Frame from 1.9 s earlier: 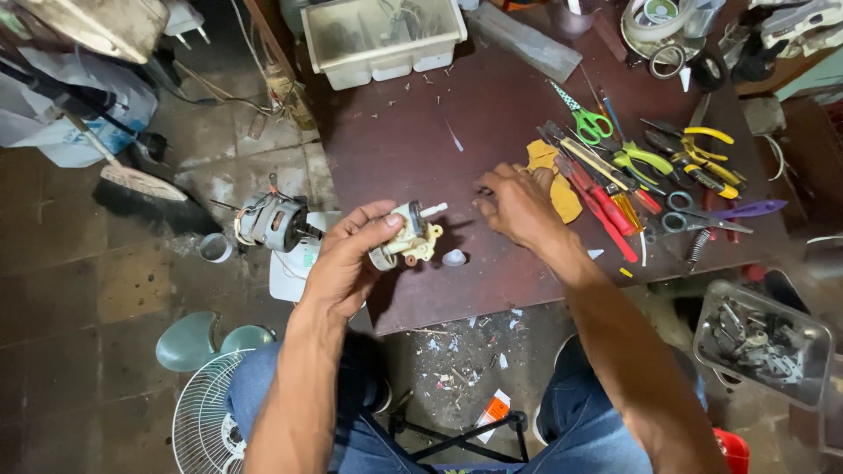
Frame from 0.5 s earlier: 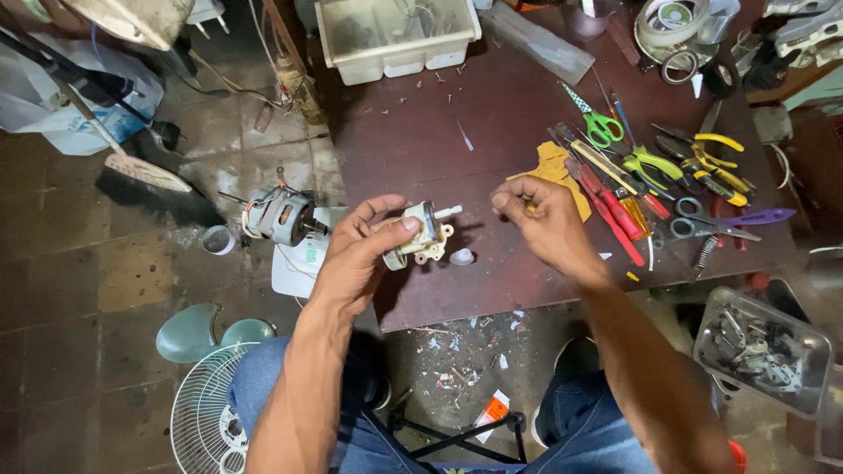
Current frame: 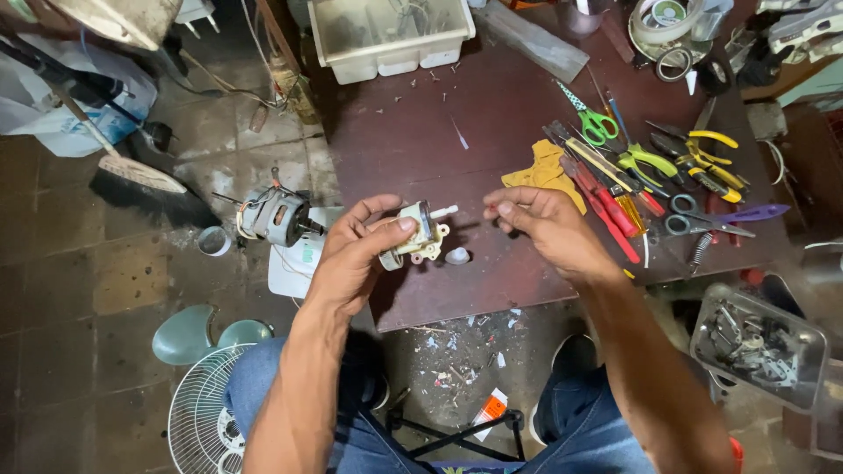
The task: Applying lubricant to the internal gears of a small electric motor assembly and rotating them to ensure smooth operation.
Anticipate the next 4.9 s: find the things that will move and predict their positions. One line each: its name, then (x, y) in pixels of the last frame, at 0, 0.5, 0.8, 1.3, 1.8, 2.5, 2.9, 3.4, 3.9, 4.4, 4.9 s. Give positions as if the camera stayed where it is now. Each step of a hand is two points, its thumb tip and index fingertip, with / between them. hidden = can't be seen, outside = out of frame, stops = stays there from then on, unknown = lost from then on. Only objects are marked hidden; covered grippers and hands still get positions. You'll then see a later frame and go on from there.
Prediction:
small white squeeze bottle with nozzle: (457, 255) (457, 255) (457, 255) (457, 255) (473, 233) (468, 236) stops
right hand: (499, 207)/(485, 202) (508, 200)/(503, 196) (484, 248)/(477, 246) (488, 254)/(479, 240) (469, 245)/(463, 226) (481, 237)/(476, 235) (478, 239)/(473, 240) (480, 240)/(478, 245) stops

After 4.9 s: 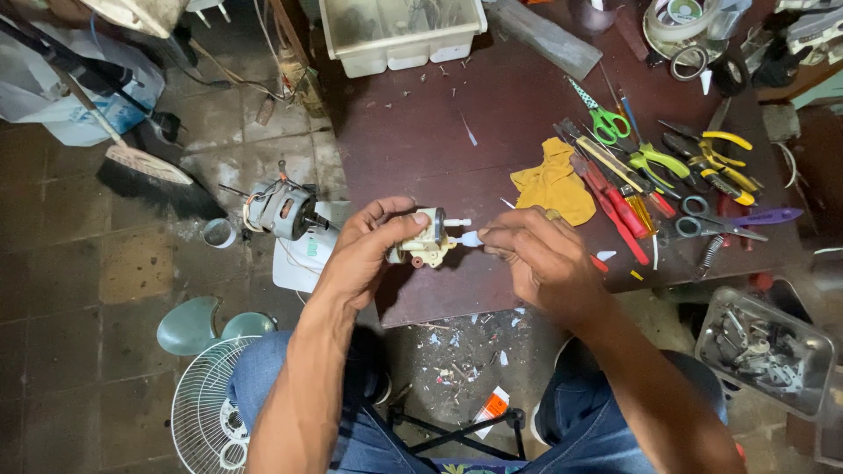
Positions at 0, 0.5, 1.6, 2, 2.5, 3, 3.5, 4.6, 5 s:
cream plastic fan gearbox assembly: (424, 237) (422, 236) (421, 236) (415, 233) (389, 220) (392, 222) (396, 220) (408, 230) (414, 233)
small white squeeze bottle with nozzle: (473, 238) (476, 239) (476, 238) (486, 226) (469, 192) stops
left hand: (425, 217)/(415, 207) (424, 216)/(412, 205) (419, 218)/(409, 206) (415, 214)/(404, 202) (380, 200)/(373, 194) (384, 201)/(376, 196) (383, 200)/(377, 195) (402, 213)/(393, 195) (408, 217)/(399, 199)
right hand: (493, 236)/(483, 248) (496, 237)/(488, 249) (493, 239)/(489, 248) (495, 229)/(494, 222) (474, 207)/(480, 185) (474, 209)/(482, 187) (492, 251)/(490, 245) (469, 253)/(466, 230) (458, 251)/(456, 234)

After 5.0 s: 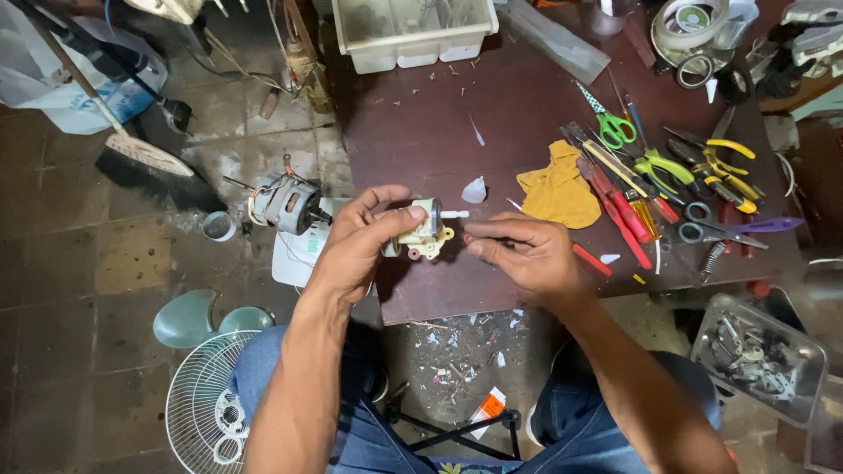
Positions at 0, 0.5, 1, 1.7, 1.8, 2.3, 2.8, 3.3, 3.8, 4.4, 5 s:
cream plastic fan gearbox assembly: (421, 229) (428, 234) (432, 238) (433, 239) (433, 239) (428, 236) (426, 234) (426, 235) (428, 236) (428, 232) (443, 238)
left hand: (418, 213)/(407, 195) (426, 218)/(417, 198) (434, 227)/(422, 200) (435, 228)/(422, 200) (436, 228)/(423, 200) (430, 223)/(419, 199) (427, 217)/(416, 199) (429, 219)/(417, 198) (430, 214)/(419, 199) (428, 217)/(415, 197) (456, 241)/(432, 199)
right hand: (466, 248)/(464, 231) (462, 249)/(466, 232) (454, 253)/(461, 243) (454, 252)/(459, 240) (454, 253)/(459, 241) (456, 261)/(466, 232) (471, 257)/(457, 245) (477, 256)/(455, 246) (483, 257)/(455, 245) (490, 235)/(485, 216) (483, 236)/(492, 217)

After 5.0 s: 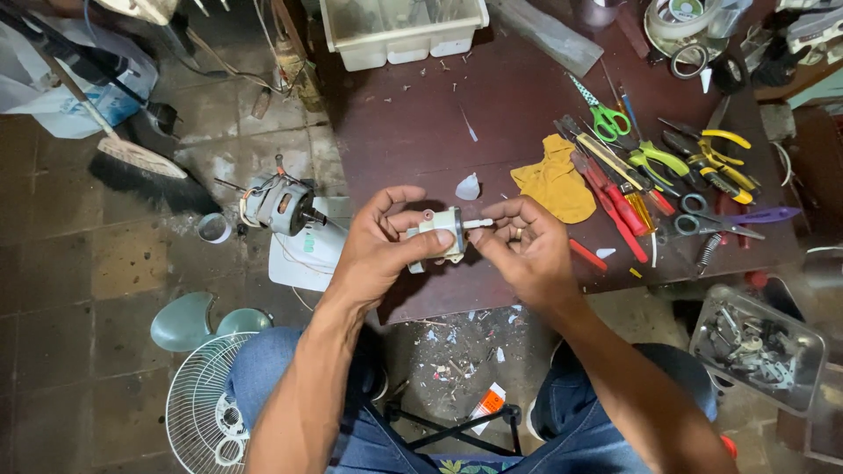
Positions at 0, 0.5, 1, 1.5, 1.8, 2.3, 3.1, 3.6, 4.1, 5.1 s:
cream plastic fan gearbox assembly: (436, 237) (440, 239) (442, 237) (443, 234) (442, 228) (430, 219) (454, 255) (449, 237) (449, 226) (438, 206)
left hand: (448, 240)/(424, 197) (453, 246)/(422, 198) (455, 248)/(424, 196) (456, 245)/(425, 195) (436, 228)/(419, 192) (454, 235)/(397, 196) (463, 283)/(408, 313) (464, 267)/(394, 182) (436, 240)/(413, 185) (413, 206)/(417, 175)
right hand: (476, 234)/(485, 214) (478, 240)/(496, 226) (483, 242)/(501, 226) (482, 235)/(499, 221) (511, 215)/(518, 199) (522, 209)/(516, 208) (546, 205)/(529, 227) (515, 235)/(505, 206) (466, 295)/(483, 223) (451, 295)/(456, 243)

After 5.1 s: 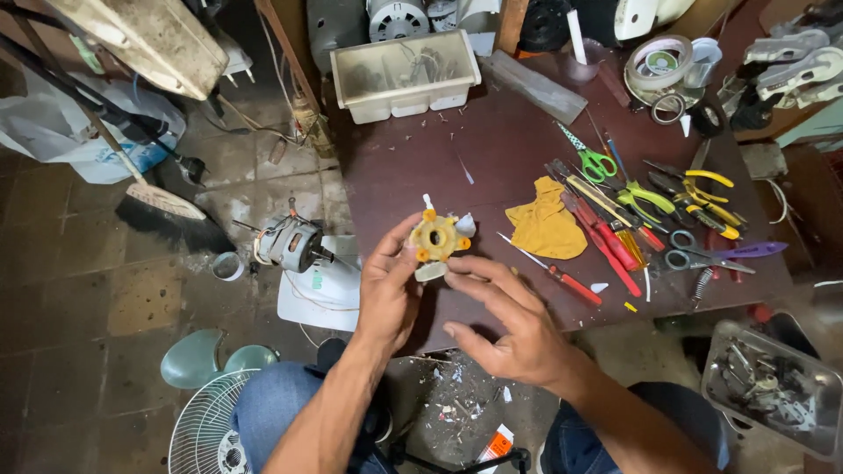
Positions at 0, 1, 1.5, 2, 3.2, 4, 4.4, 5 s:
cream plastic fan gearbox assembly: (436, 242) (434, 255) (450, 265) (463, 275) (471, 289) (374, 218) (427, 247) (456, 265)
small white squeeze bottle with nozzle: (465, 225) (465, 225) (465, 225) (465, 225) (465, 225) (465, 225) (476, 218) (500, 238)
left hand: (413, 242)/(416, 214) (422, 270)/(417, 209) (438, 280)/(421, 227) (454, 290)/(446, 252) (451, 295)/(464, 269) (379, 237)/(342, 202) (425, 264)/(406, 218) (451, 283)/(439, 235)
right hand: (445, 324)/(448, 275) (485, 277)/(479, 259) (492, 269)/(483, 255) (509, 262)/(503, 249) (502, 275)/(502, 263) (482, 253)/(496, 214) (474, 232)/(480, 218) (514, 245)/(508, 233)

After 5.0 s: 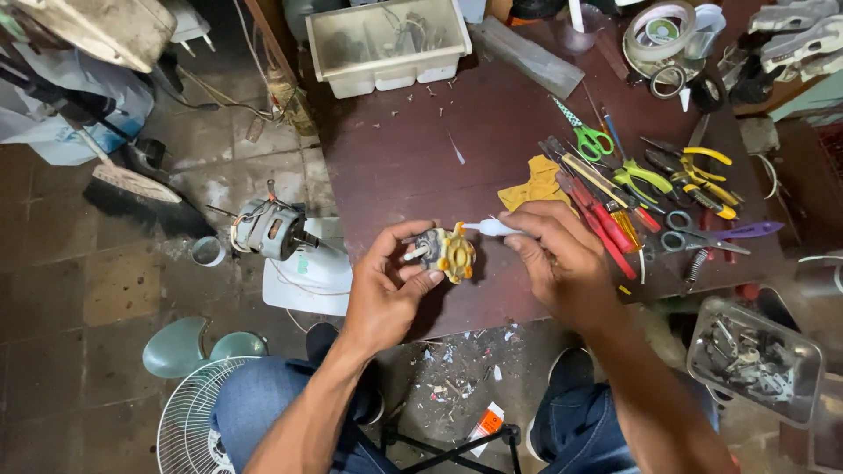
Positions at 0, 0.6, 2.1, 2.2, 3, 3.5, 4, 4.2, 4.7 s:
left hand: (441, 273)/(429, 221) (444, 277)/(437, 228) (448, 277)/(443, 235) (448, 277)/(443, 235) (449, 280)/(444, 236) (447, 277)/(434, 228) (445, 275)/(428, 224) (437, 266)/(432, 223) (420, 253)/(438, 238)
right hand: (509, 233)/(503, 220) (512, 235)/(495, 233) (516, 235)/(501, 241) (518, 236)/(503, 242) (520, 234)/(501, 241) (516, 233)/(502, 235) (526, 230)/(513, 227) (531, 231)/(520, 222) (526, 235)/(514, 229)

